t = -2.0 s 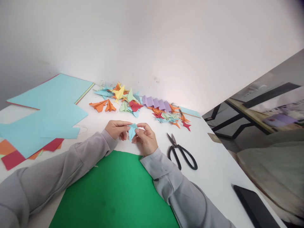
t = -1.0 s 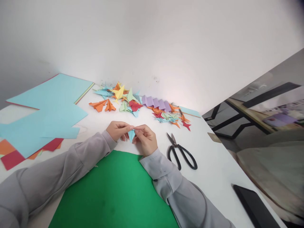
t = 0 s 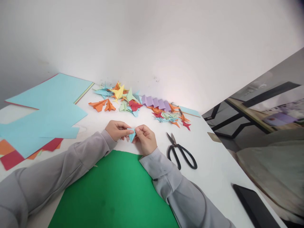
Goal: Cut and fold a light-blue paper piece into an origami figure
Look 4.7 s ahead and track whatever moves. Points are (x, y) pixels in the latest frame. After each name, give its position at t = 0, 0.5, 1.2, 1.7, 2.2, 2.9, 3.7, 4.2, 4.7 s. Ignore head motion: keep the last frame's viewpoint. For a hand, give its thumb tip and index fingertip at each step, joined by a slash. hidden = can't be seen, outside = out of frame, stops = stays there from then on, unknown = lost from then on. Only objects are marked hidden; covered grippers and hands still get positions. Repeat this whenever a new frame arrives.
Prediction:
left hand: (136, 133)/(131, 130) (136, 132)/(130, 134) (137, 135)/(132, 135) (136, 140)/(131, 138) (135, 131)/(132, 139) (135, 133)/(133, 141) (135, 130)/(134, 130) (133, 124)/(128, 122) (131, 123)/(130, 124)
right hand: (136, 128)/(135, 132) (134, 129)/(135, 134) (136, 127)/(135, 139) (137, 127)/(137, 142) (137, 128)/(137, 142) (138, 128)/(139, 141) (137, 128)/(137, 140) (132, 131)/(135, 131) (131, 131)/(132, 125)

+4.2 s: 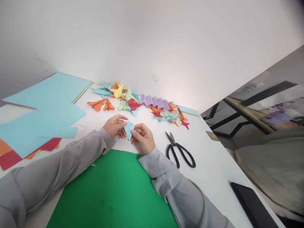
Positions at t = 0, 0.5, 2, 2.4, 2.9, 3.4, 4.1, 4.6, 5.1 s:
folded light-blue paper: (129, 129) (128, 129) (128, 132) (128, 133) (128, 132) (127, 136) (132, 135) stops
left hand: (132, 123)/(127, 121) (130, 122)/(129, 123) (132, 127)/(128, 125) (132, 127)/(128, 125) (132, 126)/(129, 125) (131, 129)/(129, 127) (130, 131)/(132, 131) (130, 130)/(131, 129) (132, 130)/(130, 128)
right hand: (131, 130)/(134, 130) (130, 130)/(131, 124) (134, 127)/(133, 129) (132, 129)/(135, 132) (135, 132)/(133, 128) (134, 136)/(131, 134) (137, 132)/(134, 129) (135, 132)/(133, 130) (135, 130)/(134, 130)

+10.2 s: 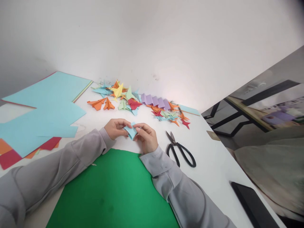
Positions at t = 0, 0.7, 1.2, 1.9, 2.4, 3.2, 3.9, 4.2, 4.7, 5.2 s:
left hand: (132, 135)/(131, 128) (132, 131)/(131, 127) (131, 129)/(130, 126) (134, 131)/(129, 124) (134, 130)/(129, 124) (133, 128)/(131, 126) (132, 127)/(135, 126) (130, 121)/(132, 121) (133, 122)/(133, 123) (133, 123)/(132, 133)
right hand: (136, 128)/(134, 127) (134, 134)/(136, 128) (133, 131)/(134, 129) (133, 131)/(137, 127) (132, 131)/(134, 129) (133, 130)/(134, 129) (129, 133)/(132, 135) (130, 132)/(132, 134) (133, 129)/(135, 129) (132, 130)/(134, 128)

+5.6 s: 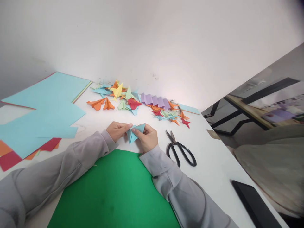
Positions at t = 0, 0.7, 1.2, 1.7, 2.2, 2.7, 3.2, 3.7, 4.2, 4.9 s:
left hand: (132, 125)/(132, 134) (135, 126)/(135, 128) (137, 131)/(135, 127) (134, 130)/(131, 129) (132, 130)/(131, 129) (131, 129)/(133, 130) (129, 128)/(133, 130) (131, 132)/(135, 133) (135, 136)/(139, 136) (136, 137)/(139, 138)
right hand: (132, 129)/(136, 130) (132, 129)/(136, 129) (133, 128)/(137, 129) (132, 130)/(132, 128) (131, 130)/(132, 128) (133, 131)/(133, 130) (135, 132)/(133, 130) (134, 134)/(132, 132) (133, 135)/(130, 133) (132, 135)/(128, 134)

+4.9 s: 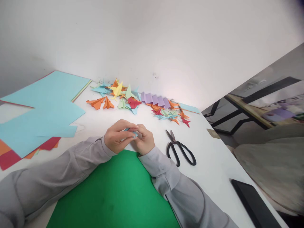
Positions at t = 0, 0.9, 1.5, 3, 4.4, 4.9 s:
left hand: (135, 137)/(138, 137) (137, 141)/(139, 132) (134, 136)/(138, 138) (133, 137)/(140, 141) (133, 132)/(134, 135) (132, 128)/(131, 120)
right hand: (131, 135)/(127, 133) (133, 133)/(131, 129) (128, 135)/(128, 132) (129, 135)/(127, 131) (130, 133)/(130, 131) (132, 129)/(131, 128)

